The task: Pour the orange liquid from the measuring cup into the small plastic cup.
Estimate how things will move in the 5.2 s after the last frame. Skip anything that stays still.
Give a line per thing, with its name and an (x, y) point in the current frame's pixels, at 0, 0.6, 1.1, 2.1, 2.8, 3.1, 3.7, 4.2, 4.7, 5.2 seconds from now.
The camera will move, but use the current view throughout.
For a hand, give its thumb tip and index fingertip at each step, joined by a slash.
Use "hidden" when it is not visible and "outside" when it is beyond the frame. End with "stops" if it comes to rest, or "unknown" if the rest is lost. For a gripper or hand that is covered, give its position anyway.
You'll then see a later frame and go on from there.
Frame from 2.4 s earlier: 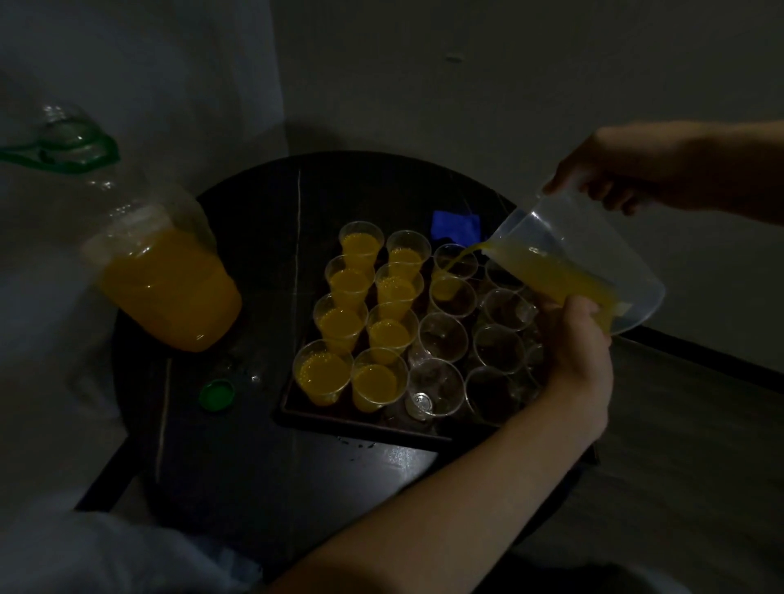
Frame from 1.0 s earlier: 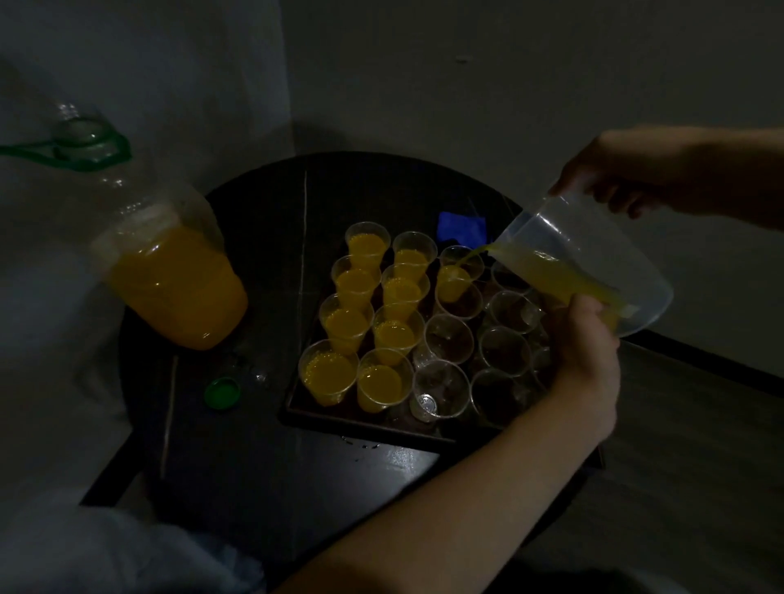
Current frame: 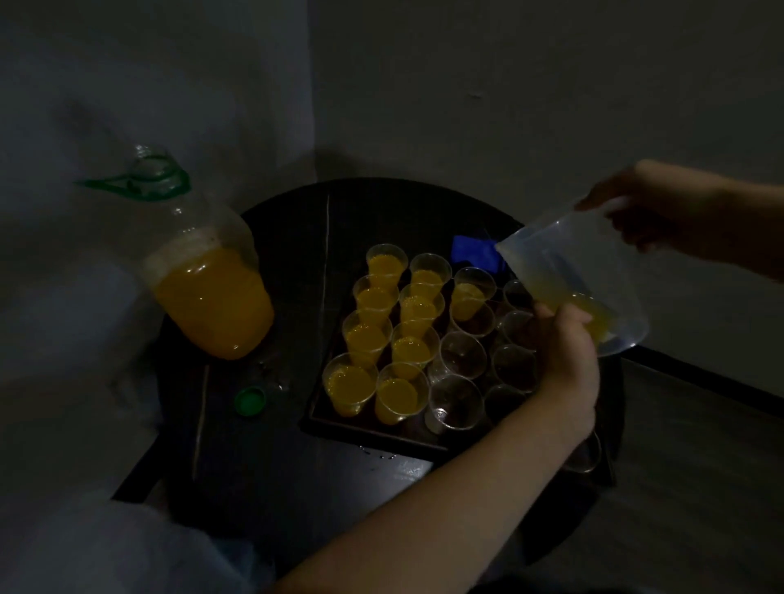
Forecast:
clear plastic measuring cup: hidden (479, 161) (334, 166) (310, 241) (303, 240) (306, 242) (304, 251) stops

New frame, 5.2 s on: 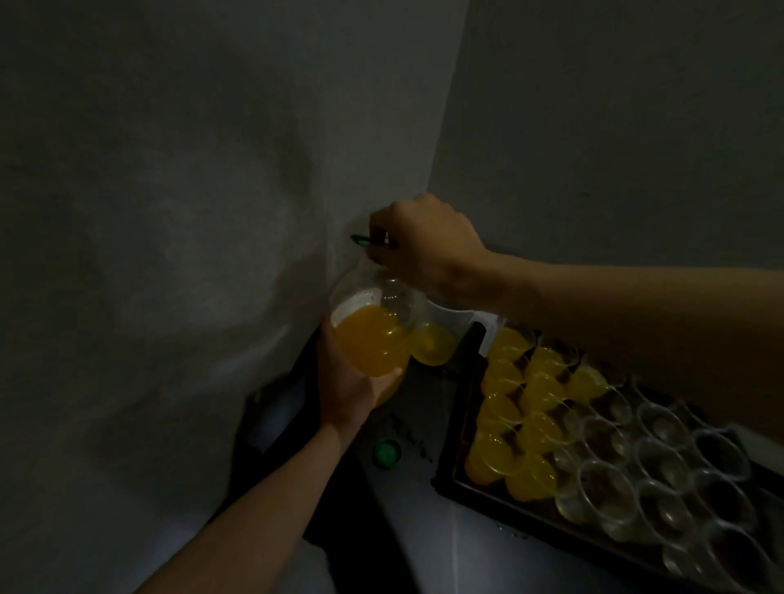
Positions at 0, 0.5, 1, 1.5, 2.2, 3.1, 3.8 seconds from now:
large juice bottle with green handle: (375, 321) (372, 311) (353, 308) (348, 320) (343, 325) (333, 319) (338, 308)
left hand: (406, 372)/(330, 308) (383, 367)/(318, 278) (353, 367)/(324, 250) (347, 371)/(338, 256) (336, 364)/(343, 258) (330, 350)/(343, 248) (333, 336)/(353, 236)
right hand: (369, 239)/(373, 237) (412, 195)/(413, 196) (445, 201)/(443, 200) (462, 227)/(460, 236) (458, 242)/(457, 249) stops

